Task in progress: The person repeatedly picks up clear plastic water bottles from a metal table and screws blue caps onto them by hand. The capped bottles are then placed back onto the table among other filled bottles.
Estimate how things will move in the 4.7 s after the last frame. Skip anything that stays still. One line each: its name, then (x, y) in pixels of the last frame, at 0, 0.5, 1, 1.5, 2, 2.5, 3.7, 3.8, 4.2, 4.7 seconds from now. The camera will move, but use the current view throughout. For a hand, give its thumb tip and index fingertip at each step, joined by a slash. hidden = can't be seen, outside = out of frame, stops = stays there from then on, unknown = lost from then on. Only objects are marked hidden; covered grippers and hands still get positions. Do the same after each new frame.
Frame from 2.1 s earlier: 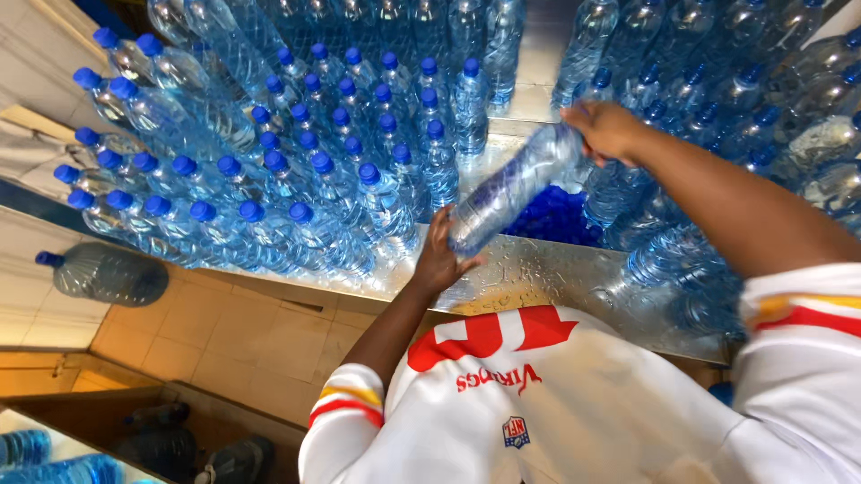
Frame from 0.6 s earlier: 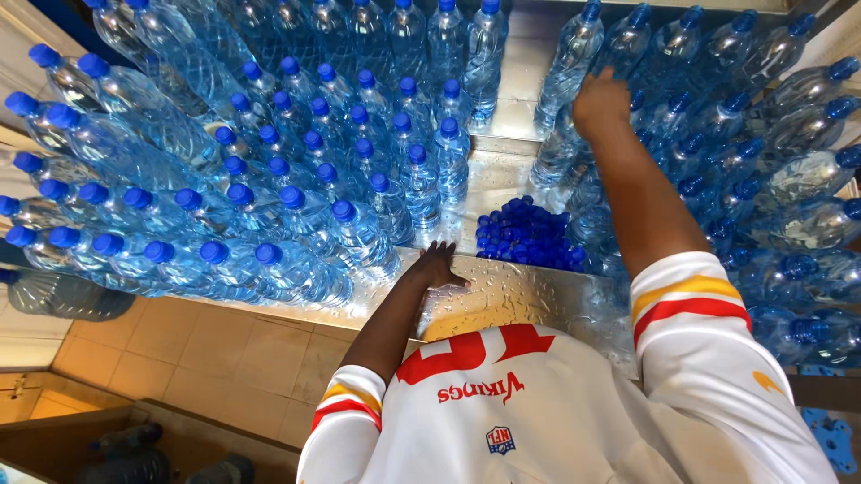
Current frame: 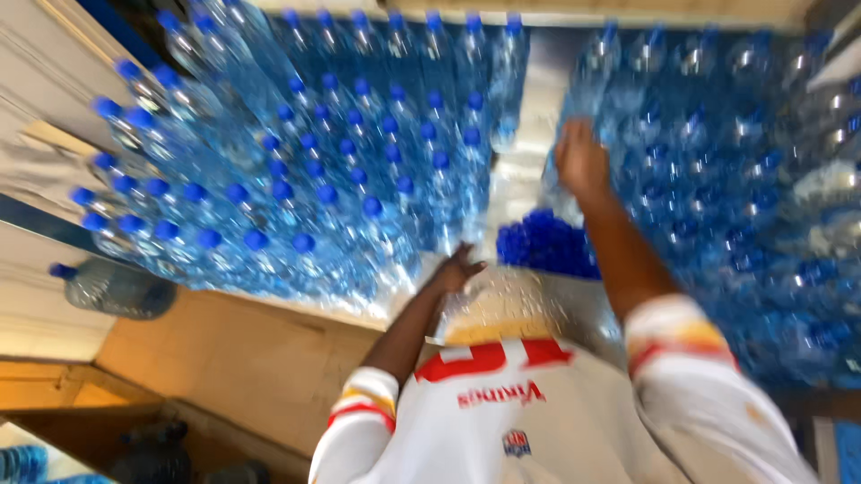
clear plastic water bottle: (570, 175) (487, 249) (484, 263) (498, 249) (472, 201) (484, 191) stops
clear plastic water bottle: hidden hidden hidden hidden hidden hidden (610, 295) (559, 294) (509, 272) (511, 267)
left hand: (491, 261)/(473, 242) (434, 265)/(418, 239) (418, 251)/(416, 247) (454, 292)/(429, 254) (478, 257)/(470, 239) (487, 243)/(487, 227) (508, 277)/(511, 281) (498, 272)/(502, 274) (441, 261)/(448, 264) (441, 235)/(447, 245)
right hand: (562, 138)/(574, 121) (564, 216)/(556, 210) (559, 230)/(555, 238) (570, 198)/(573, 222) (462, 161)/(475, 159) (499, 246)/(507, 238) (614, 270)/(625, 274) (610, 261)/(609, 256) (566, 260)/(574, 240) (579, 269)/(597, 254)

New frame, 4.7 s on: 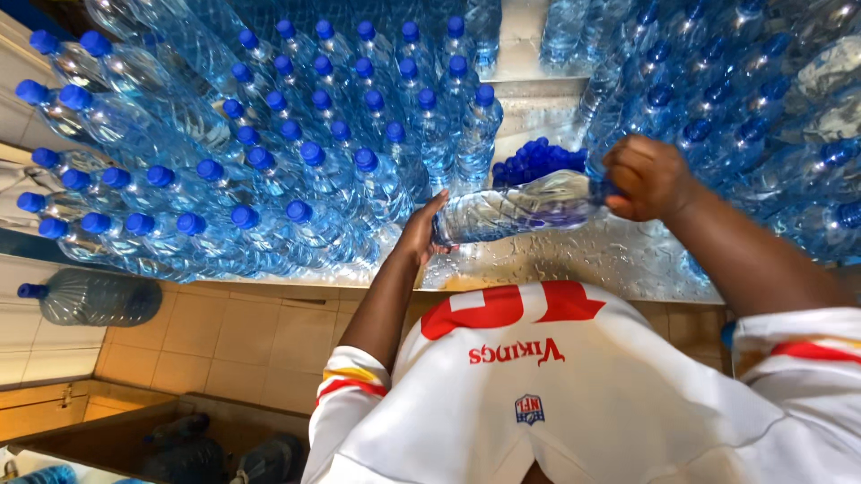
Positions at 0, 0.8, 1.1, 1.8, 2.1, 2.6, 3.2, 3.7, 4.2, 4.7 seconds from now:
clear plastic water bottle: (518, 211) (462, 170) (446, 169) stops
clear plastic water bottle: hidden hidden hidden hidden hidden (658, 169) (579, 219) (486, 255) (451, 249) (408, 257)
left hand: (441, 190)/(447, 199) (486, 225)/(480, 199) (493, 217)/(479, 185) (496, 220)/(476, 192) (493, 221)/(483, 197) (513, 224)/(510, 204) (479, 207)/(514, 213) (419, 258)/(430, 252) (379, 263)/(377, 262) (424, 286)/(381, 272)
right hand: (600, 200)/(613, 181) (451, 127)/(462, 127) (425, 139)/(434, 133) (493, 181)/(491, 179) (602, 148)/(605, 143) (664, 137)/(682, 133) (643, 177)/(647, 177) (551, 209)/(548, 198) (517, 188)/(533, 206) (410, 229)/(455, 233)

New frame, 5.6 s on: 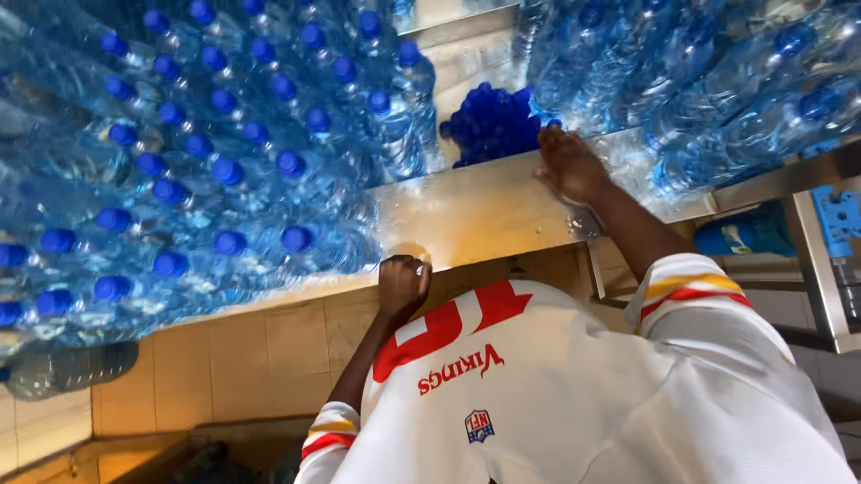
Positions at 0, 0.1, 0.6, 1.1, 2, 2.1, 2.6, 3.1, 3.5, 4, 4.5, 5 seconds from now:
clear plastic water bottle: hidden hidden hidden hidden (562, 117) (540, 134) (496, 196) (466, 191) (474, 191) (459, 173) (391, 182) (388, 184)
left hand: (430, 267)/(425, 274) (445, 244)/(442, 243) (462, 135)/(449, 121) (558, 116)/(551, 103) (454, 143)/(491, 157) (441, 137)/(466, 140) (415, 205)/(432, 221) (392, 220)/(401, 219) (397, 210)/(413, 213) (440, 249)/(383, 223) (453, 223)/(449, 195) (472, 200)/(469, 180)
right hand: (533, 173)/(536, 136) (513, 214)/(507, 178) (563, 193)/(558, 168) (545, 129)/(540, 104) (623, 81)/(627, 74) (636, 85)/(632, 98) (558, 142)/(579, 140) (537, 126)/(554, 119) (540, 146)/(548, 126) (498, 73)/(502, 82) (348, 163)/(356, 145) (478, 148)/(468, 149)

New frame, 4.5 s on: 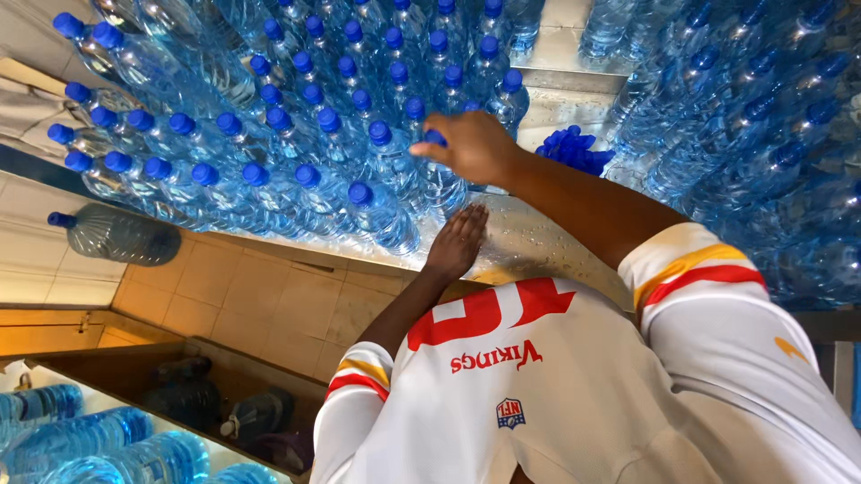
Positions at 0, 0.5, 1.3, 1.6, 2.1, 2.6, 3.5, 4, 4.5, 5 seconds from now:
clear plastic water bottle: hidden hidden (642, 167) (556, 197) (516, 223) (483, 222) (429, 225) (441, 229) stops
left hand: (483, 240)/(489, 213) (508, 225)/(512, 208) (513, 214)/(511, 202) (486, 202)/(490, 200) (446, 234)/(440, 230) (404, 246)/(393, 238) (457, 263)/(407, 246) (438, 268)/(405, 265) (505, 182)/(491, 165) (530, 173)/(519, 154)
right hand: (412, 148)/(425, 137) (532, 184)/(523, 183) (648, 93)/(657, 93) (636, 151)/(617, 148) (592, 179)/(583, 176) (568, 176)/(576, 196) (448, 238)/(466, 241) (567, 181)/(579, 176) (557, 134)/(561, 137) (619, 66)/(617, 58)

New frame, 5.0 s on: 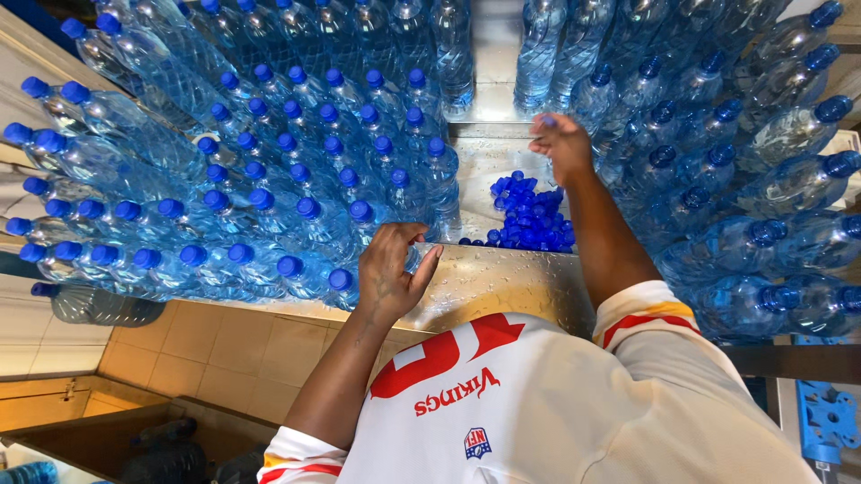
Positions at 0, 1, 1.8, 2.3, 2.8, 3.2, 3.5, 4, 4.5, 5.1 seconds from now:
clear plastic water bottle: (538, 56) (506, 134) (313, 286) (239, 315) (395, 200) (473, 142) (463, 109) (465, 124) stops
clear plastic water bottle: (579, 51) (579, 51) (579, 51) (579, 51) (579, 51) (579, 51) (579, 51) (579, 51) (579, 51) (527, 48)
blue bottle cap: (548, 122) (568, 105) (402, 150) (321, 173) (415, 123) (475, 91) (462, 88) stops
left hand: (438, 246)/(425, 230) (358, 225)/(354, 207) (202, 348)/(202, 319) (175, 479)/(110, 470) (403, 249)/(334, 191) (405, 260)/(357, 201) stops
right hand: (540, 126)/(538, 118) (556, 101)/(555, 91) unknown

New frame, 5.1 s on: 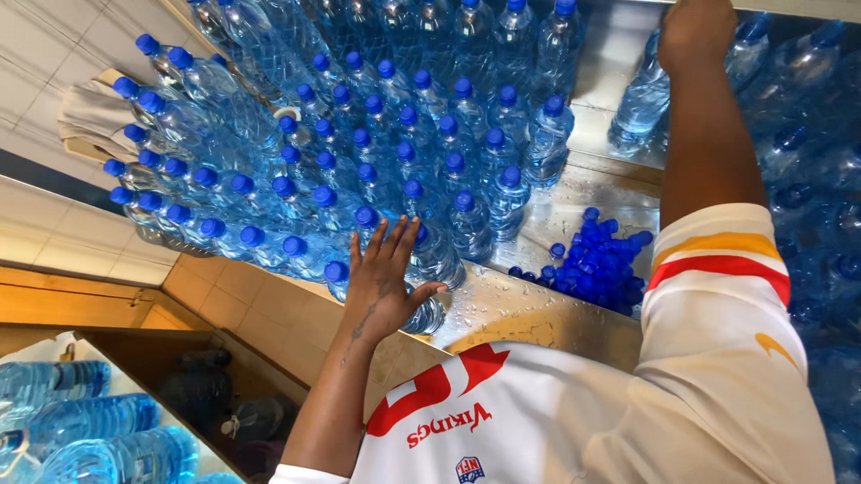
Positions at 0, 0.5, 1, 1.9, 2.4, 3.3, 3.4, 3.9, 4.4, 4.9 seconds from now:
clear plastic water bottle: (642, 97) (611, 171) (445, 397) outside outside (600, 67) (601, 97) stops
left hand: (447, 285)/(416, 220) (439, 304)/(401, 250) (418, 319)/(400, 259) (334, 310)/(354, 280) (401, 359)/(367, 289) (442, 284)/(415, 225) (441, 284)/(416, 226) (449, 289)/(427, 226) (444, 289)/(425, 228) (453, 288)/(432, 226)
right hand: outside/(679, 14) (655, 109)/(660, 86) (647, 269)/(633, 245) (633, 382)/(632, 355) (723, 341)/(598, 312) (575, 108)/(627, 80) (583, 133)/(622, 123) (537, 280)/(538, 286) (593, 305)/(610, 300) (852, 426)/outside

